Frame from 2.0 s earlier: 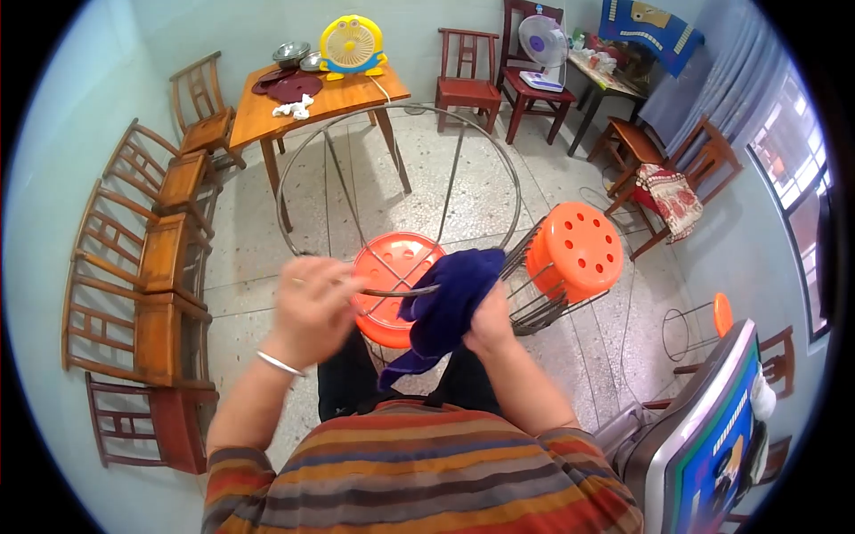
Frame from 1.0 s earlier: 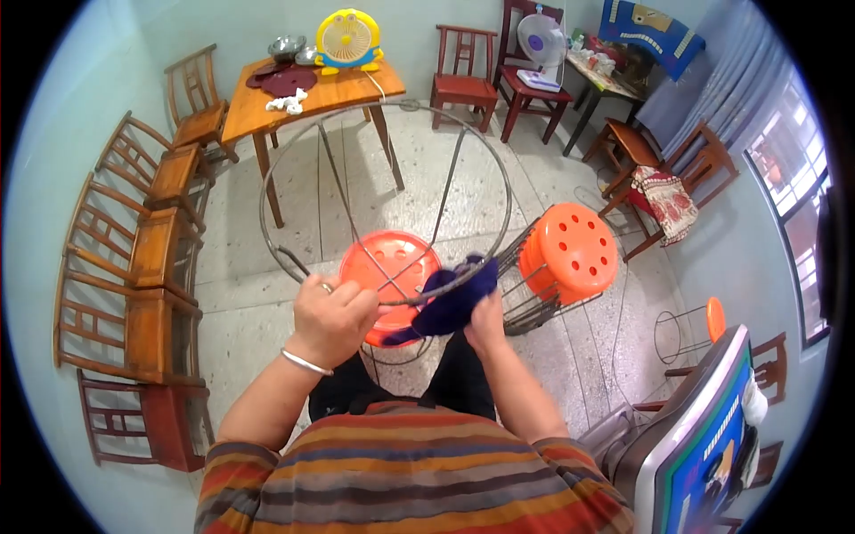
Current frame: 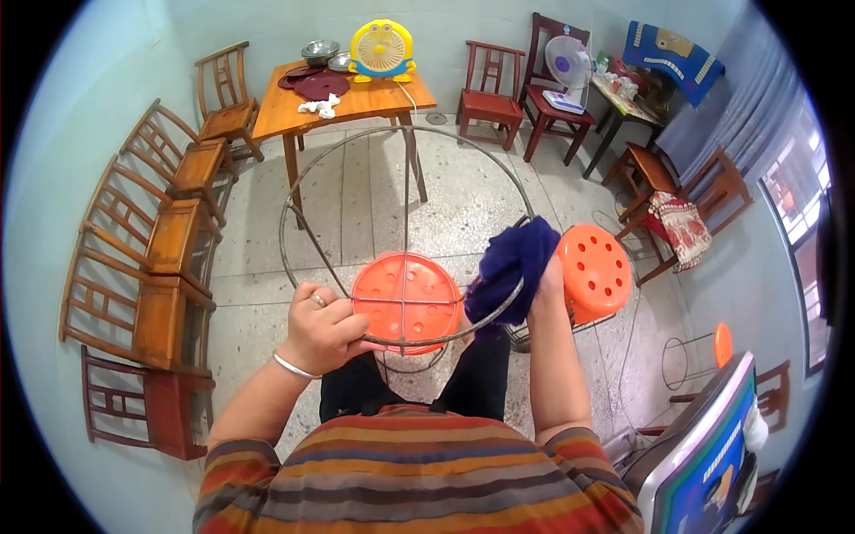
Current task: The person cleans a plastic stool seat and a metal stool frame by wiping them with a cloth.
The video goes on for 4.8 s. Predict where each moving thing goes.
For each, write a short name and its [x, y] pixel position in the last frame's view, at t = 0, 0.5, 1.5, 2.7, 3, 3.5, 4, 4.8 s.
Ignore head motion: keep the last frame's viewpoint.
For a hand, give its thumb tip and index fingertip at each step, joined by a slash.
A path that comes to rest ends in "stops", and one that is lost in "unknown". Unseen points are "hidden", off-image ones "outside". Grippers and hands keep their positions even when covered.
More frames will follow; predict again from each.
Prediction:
dark blue cloth: [512, 270] [509, 235] [487, 225] [478, 298] [467, 286] [434, 330] [497, 243] [447, 298]
orange stool with metal frame: [406, 294] [406, 278] [411, 271] [393, 277] [402, 279] [403, 287] [410, 288] [414, 272]
left hand: [384, 348]/[353, 331] [383, 350]/[344, 334] [376, 338]/[336, 319] [414, 321]/[384, 321] [471, 335]/[488, 312] [309, 241]/[294, 242] [406, 331]/[371, 329] [460, 334]/[449, 324]
right hand: [538, 225]/[510, 235] [518, 229]/[515, 212] [489, 242]/[488, 213] [472, 299]/[476, 274] [470, 287]/[459, 274] [451, 323]/[442, 304] [505, 243]/[498, 225] [438, 321]/[438, 306]

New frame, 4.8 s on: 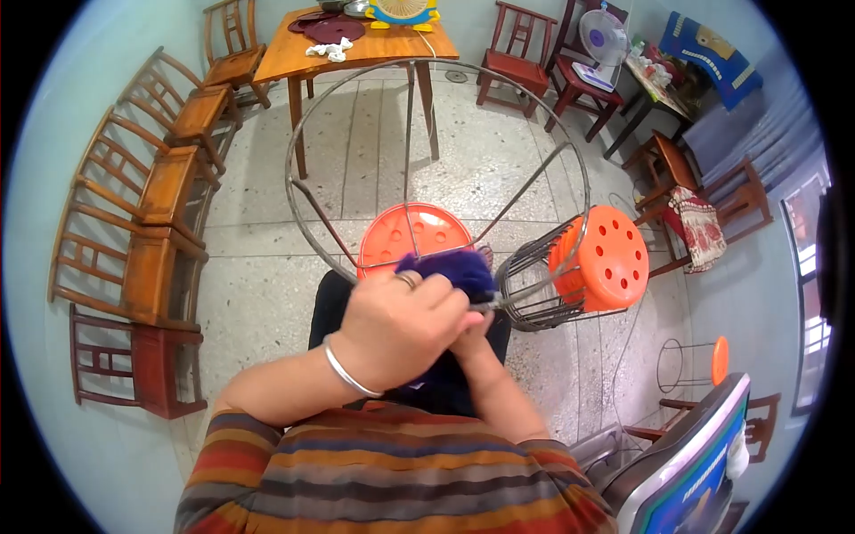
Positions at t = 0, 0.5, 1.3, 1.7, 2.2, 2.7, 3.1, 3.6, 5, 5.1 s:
dark blue cloth: [452, 272] [430, 313] [488, 299] [403, 282] [419, 331] [489, 253] [450, 311] [436, 246] [400, 329] [406, 330]
orange stool with metal frame: [414, 238] [411, 251] [406, 259] [403, 247] [410, 264] [394, 258] [391, 253] [359, 217] [392, 275] [392, 295]
left hand: [464, 325]/[451, 313] [289, 167]/[282, 188] [364, 310]/[326, 279] [439, 345]/[401, 333] [299, 198]/[279, 190] [375, 305]/[321, 265] [369, 323]/[325, 272] [370, 316]/[321, 286] [367, 333]/[361, 288] [372, 350]/[372, 312]
right hand: [437, 298]/[440, 281] [436, 306]/[428, 290] [471, 304]/[480, 289] [405, 317]/[397, 304] [433, 324]/[425, 317] [478, 263]/[481, 252] [461, 313]/[450, 300] [416, 242]/[422, 249] [409, 310]/[400, 310] [427, 296]/[413, 298]

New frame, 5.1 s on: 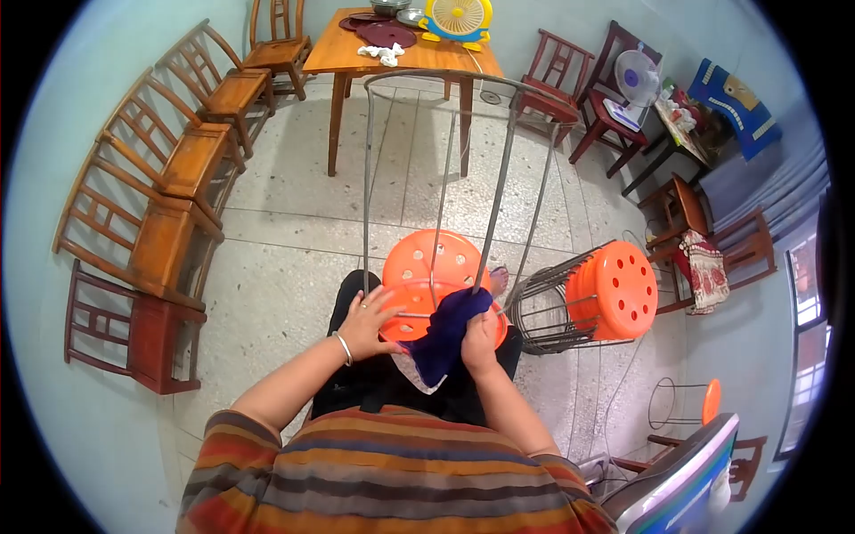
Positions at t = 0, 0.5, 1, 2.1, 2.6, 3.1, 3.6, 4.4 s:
dark blue cloth: [445, 334] [460, 314] [468, 329] [632, 269] [470, 304] [503, 385] [539, 288] [448, 311]
orange stool with metal frame: [430, 299] [430, 298] [458, 291] [453, 295] [465, 280] [456, 296] [457, 299] [461, 284]
left hand: [399, 351]/[404, 314] [404, 325]/[386, 302] [418, 283]/[410, 250] [427, 276]/[429, 245] [417, 269]/[423, 255] [423, 275]/[421, 243] stops
right hand: [469, 303]/[456, 303] [497, 282]/[488, 281] [509, 324]/[505, 315] [628, 269]/[634, 256] [460, 321]/[458, 305] [496, 357]/[503, 332] [521, 317]/[523, 305] [453, 333]/[456, 320]

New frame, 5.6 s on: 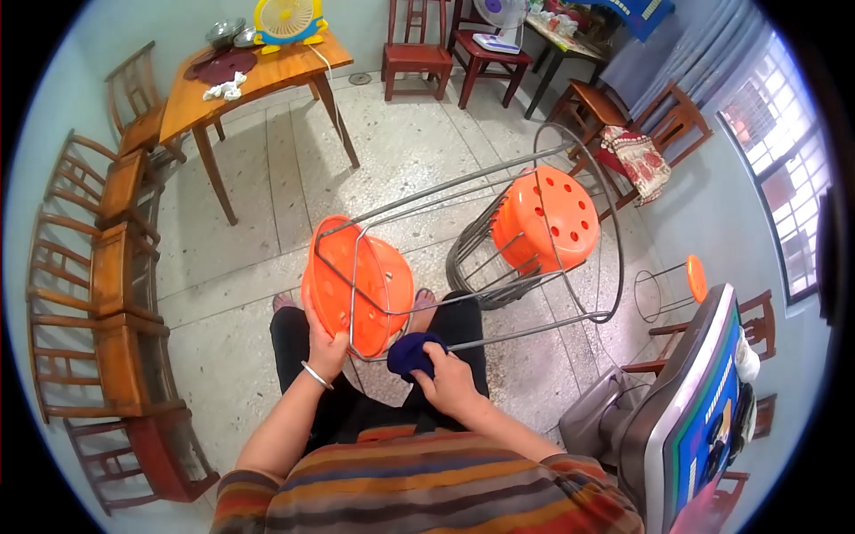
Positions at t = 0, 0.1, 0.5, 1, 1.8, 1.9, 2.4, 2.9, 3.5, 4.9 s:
dark blue cloth: [413, 354] [416, 354] [425, 356] [450, 335] [398, 330] [401, 340] [553, 211] [489, 263] [404, 295] [475, 329]
orange stool with metal frame: [354, 283] [353, 283] [356, 292] [365, 287] [365, 282] [366, 289] stops
left hand: [342, 332]/[310, 287] [344, 333]/[311, 289] [333, 285]/[329, 248] [352, 314]/[319, 280] [358, 319]/[328, 278] [362, 329]/[327, 286] [364, 329]/[332, 286] [364, 335]/[330, 293] [368, 336]/[333, 289] [326, 307]/[302, 245]
right hand: [412, 371]/[422, 346] [416, 373]/[425, 349] [430, 372]/[436, 350] [451, 346]/[459, 326] [416, 323]/[414, 311] [414, 331]/[413, 314] [523, 230]/[520, 217] [500, 265]/[492, 243] [414, 322]/[401, 297] [457, 352]/[469, 334]

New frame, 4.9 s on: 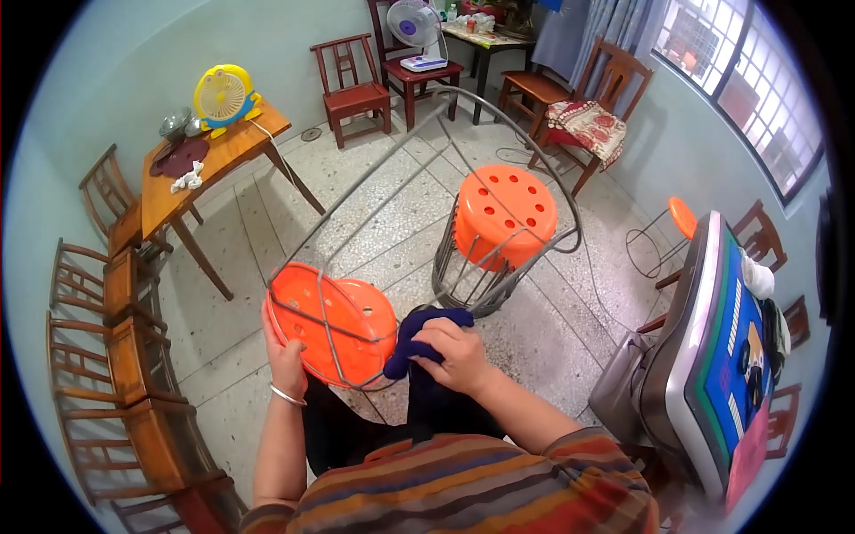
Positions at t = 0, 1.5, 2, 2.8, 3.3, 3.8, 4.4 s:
dark blue cloth: [423, 334] [325, 288] [434, 199] [402, 218] [413, 289] [486, 180] [560, 249]
orange stool with metal frame: [327, 324] [357, 330] [349, 327] [349, 329] [350, 329] [342, 327] [346, 322]
left hand: [302, 346]/[272, 299] [334, 343]/[303, 309] [337, 349]/[309, 321] [336, 353]/[309, 322] [332, 350]/[303, 323] [331, 345]/[303, 318] [343, 364]/[314, 327]
right hand: [415, 357]/[418, 339] [301, 315]/[297, 311] [397, 213]/[398, 213] [383, 233]/[384, 232] [425, 251]/[417, 239] [496, 159]/[504, 138] [576, 231]/[585, 211]

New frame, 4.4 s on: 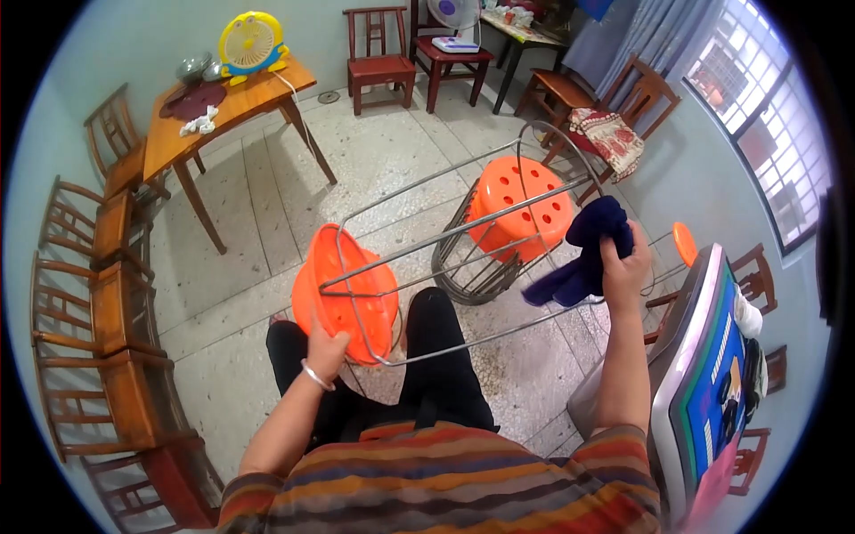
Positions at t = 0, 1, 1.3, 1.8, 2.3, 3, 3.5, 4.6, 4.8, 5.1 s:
dark blue cloth: [588, 250] [625, 317] [638, 362] [629, 286] [526, 257] [405, 345] [343, 306] [315, 273] [355, 271] [385, 288]
orange stool with metal frame: [354, 291] [623, 151] [658, 238] [622, 173] [530, 189] [524, 196] stops
orange stool with metal frame: [378, 280] [378, 280] [378, 280] [378, 280] [345, 297] [343, 299] [339, 295] [345, 305] stops
left hand: [346, 335]/[319, 292] [619, 185]/[680, 179] [640, 221]/[674, 230] [565, 128]/[599, 89] [354, 362]/[357, 345] [313, 343]/[299, 338] [299, 316]/[295, 315] [291, 317]/[310, 322] [293, 317]/[310, 321] [283, 314]/[296, 312]
right hand: [606, 235]/[617, 218] [660, 308]/[658, 261] [682, 336]/[657, 301] [665, 234]/[622, 221] [530, 221]/[516, 229] [371, 333]/[390, 328] [344, 325]/[331, 306] [319, 273]/[313, 262] [365, 275]/[361, 253] [387, 273]/[390, 274]

